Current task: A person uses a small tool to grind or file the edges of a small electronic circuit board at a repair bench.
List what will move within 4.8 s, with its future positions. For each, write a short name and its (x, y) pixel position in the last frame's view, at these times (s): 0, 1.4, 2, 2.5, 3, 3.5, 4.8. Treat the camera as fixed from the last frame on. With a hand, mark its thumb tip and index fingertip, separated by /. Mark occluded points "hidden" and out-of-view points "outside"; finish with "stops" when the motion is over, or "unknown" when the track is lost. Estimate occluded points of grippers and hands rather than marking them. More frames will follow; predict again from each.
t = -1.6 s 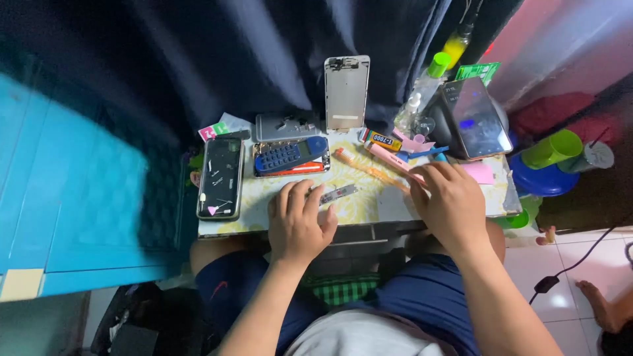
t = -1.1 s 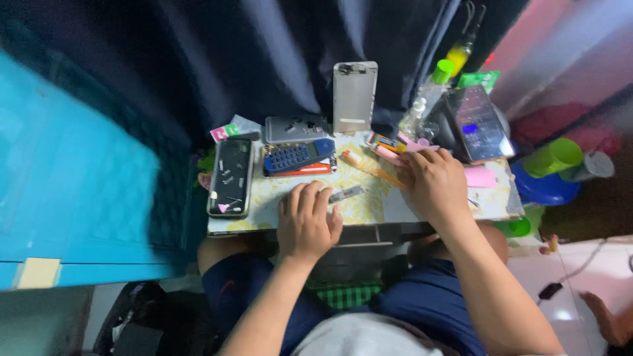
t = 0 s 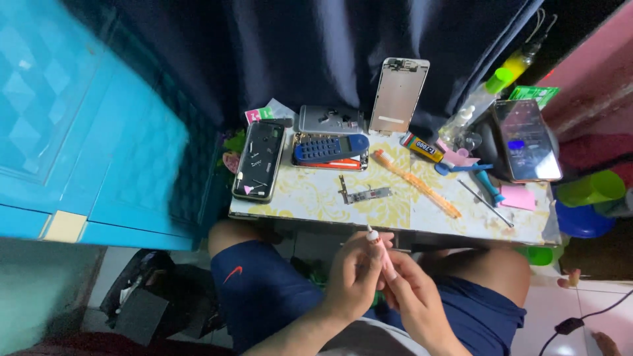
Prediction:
pink pen-shaped rotary grinder: (387, 265) (426, 231) (415, 230) (414, 228) (413, 228) (441, 235) (378, 280)
small metal grinding bit: (369, 228) (385, 189) (381, 190) (379, 190) (376, 189) (392, 191) hidden
left hand: (378, 246)/(393, 245) (362, 193)/(364, 187) (367, 199)/(362, 187) (368, 195)/(365, 188) (366, 195)/(362, 191) (369, 200)/(366, 192) (380, 284)/(382, 263)
right hand: (389, 266)/(372, 260) (392, 207)/(400, 195) (381, 211)/(393, 202) (385, 206)/(395, 201) (384, 207)/(392, 201) (407, 215)/(412, 201) (392, 260)/(397, 286)

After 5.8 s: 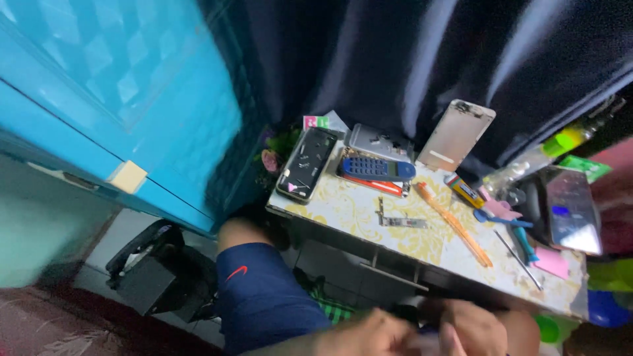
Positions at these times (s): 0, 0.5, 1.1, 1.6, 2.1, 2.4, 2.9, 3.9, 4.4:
pink pen-shaped rotary grinder: (423, 343) (418, 311) (417, 268) (427, 281) (430, 287) (431, 290) (433, 287) (413, 296) (421, 306)
left hand: (426, 352)/(413, 334) (406, 300)/(382, 330) (416, 287)/(389, 274) (418, 284)/(400, 287) (418, 288)/(413, 296) (414, 290)/(425, 299) (430, 305)/(424, 279) (414, 314)/(399, 294) (405, 306)/(417, 313)
right hand: (447, 325)/(438, 321) (449, 286)/(445, 308) (449, 247)/(454, 282) (453, 259)/(445, 295) (457, 264)/(463, 296) (462, 263)/(468, 298) (463, 266)/(465, 299) (443, 269)/(446, 305) (439, 279)/(450, 311)

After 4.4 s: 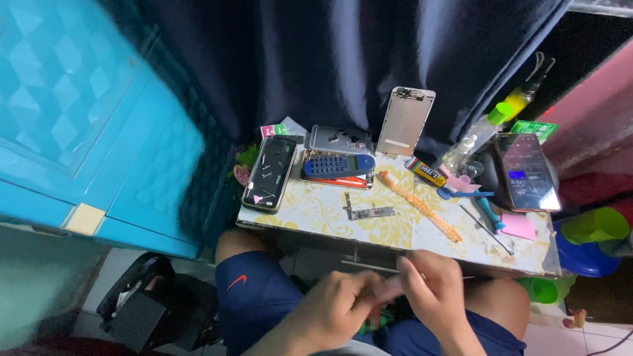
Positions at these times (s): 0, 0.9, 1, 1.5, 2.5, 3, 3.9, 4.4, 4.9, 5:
pink pen-shaped rotary grinder: (390, 288) (389, 283) (347, 252) (353, 246) (343, 305) (337, 303) (257, 286) (216, 278) (220, 278) (221, 281)
small metal grinding bit: hidden hidden hidden (346, 196) hidden hidden (333, 214) (254, 181) hidden hidden
left hand: (374, 290)/(388, 295) (383, 274)/(393, 298) (344, 228)/(359, 248) (343, 221)/(364, 233) (377, 311)/(372, 303) (374, 307)/(369, 299) (278, 253)/(284, 242) (216, 267)/(226, 258) (228, 267)/(238, 258) (229, 271)/(238, 261)
right hand: (402, 259)/(418, 288) (403, 272)/(404, 282) (381, 284)/(392, 279) (357, 316)/(354, 306) (387, 292)/(405, 319) (388, 283)/(397, 310) (331, 218)/(333, 224) (262, 184)/(259, 180) (261, 186)/(258, 185) (261, 186)/(257, 187)

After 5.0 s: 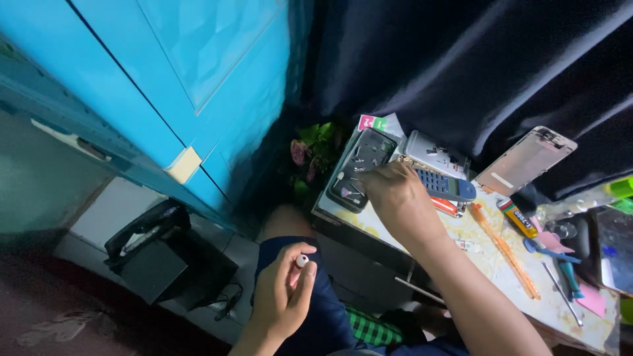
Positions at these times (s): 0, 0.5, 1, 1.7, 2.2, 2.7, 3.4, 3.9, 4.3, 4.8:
pink pen-shaped rotary grinder: (297, 272) (305, 275) (300, 276) (474, 288) (516, 285) (513, 291) (515, 283) (505, 292) (448, 294) (437, 295)
left hand: (312, 265)/(314, 254) (321, 271)/(321, 257) (323, 272)/(317, 260) (512, 291)/(488, 290) (554, 292)/(524, 288) (550, 291)/(518, 287) (539, 292)/(526, 279) (525, 298)/(515, 286) (491, 299)/(474, 301) (479, 300)/(456, 307)
right hand: (364, 182)/(359, 182) (365, 190)/(370, 189) (374, 191)/(369, 184) (538, 315)/(529, 301) (528, 292)/(528, 287) (535, 283)/(507, 297) (567, 289)/(553, 286) (546, 298)/(539, 291) (512, 312)/(510, 306) (492, 315)/(491, 302)

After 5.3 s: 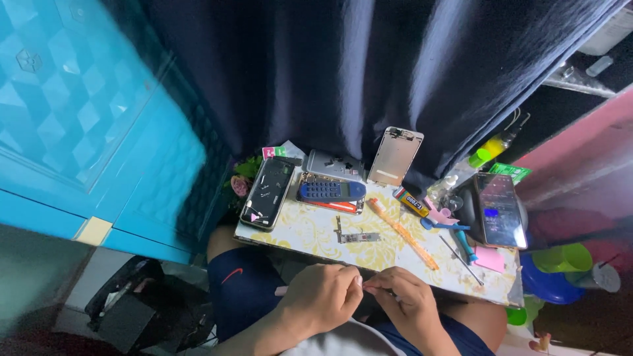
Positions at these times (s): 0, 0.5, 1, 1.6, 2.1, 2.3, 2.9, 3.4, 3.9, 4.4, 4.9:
pink pen-shaped rotary grinder: (322, 289) (341, 291) (365, 284) (369, 268) (363, 264) (364, 268) (360, 263) (360, 267) (363, 269) (359, 268) (341, 276)
left hand: (358, 285)/(347, 295) (373, 279)/(356, 295) (380, 289)/(382, 275) (368, 271)/(371, 263) (366, 274)/(372, 251) (367, 275)/(372, 257) (363, 271)/(372, 251) (365, 270)/(374, 253) (365, 272)/(375, 257) (367, 272)/(374, 258) (352, 247)/(364, 227)
right hand: (372, 288)/(368, 287) (376, 283)/(378, 286) (388, 274)/(398, 289) (387, 248)/(385, 271) (387, 267)/(382, 263) (383, 267)/(381, 264) (381, 262)/(378, 259) (383, 259)/(378, 255) (387, 261)/(383, 262) (396, 247)/(393, 253) (420, 249)/(420, 247)

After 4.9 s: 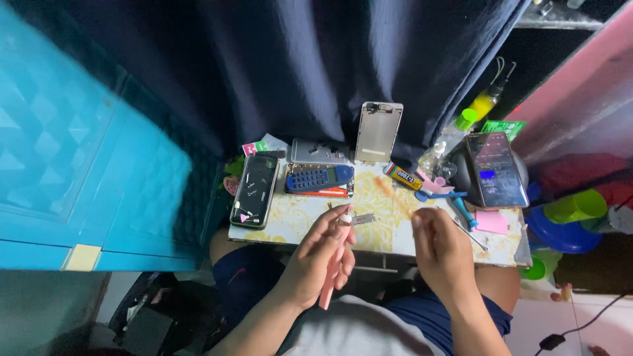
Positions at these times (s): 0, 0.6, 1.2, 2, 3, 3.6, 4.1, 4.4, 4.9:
pink pen-shaped rotary grinder: (334, 262) (328, 261) (334, 245) (327, 232) (332, 239) (326, 245) (342, 250) (345, 251) (348, 246)
orange toothbrush: (408, 210) (400, 224) (397, 227) (381, 231) (405, 217) (416, 216) (402, 206) (402, 206) (397, 202)
left hand: (341, 231)/(352, 208) (338, 232)/(352, 212) (341, 235)/(355, 218) (343, 231)/(344, 205) (347, 234)/(348, 217) (334, 237)/(344, 225) (352, 247)/(355, 214) (362, 255)/(356, 210) (361, 236)/(368, 211)
right hand: (414, 221)/(414, 218) (409, 236)/(416, 242) (407, 236)/(407, 236) (395, 232)/(392, 225) (411, 222)/(409, 224) (418, 227)/(422, 221) (379, 236)/(373, 227) (370, 239)/(366, 244) (413, 215)/(417, 219)

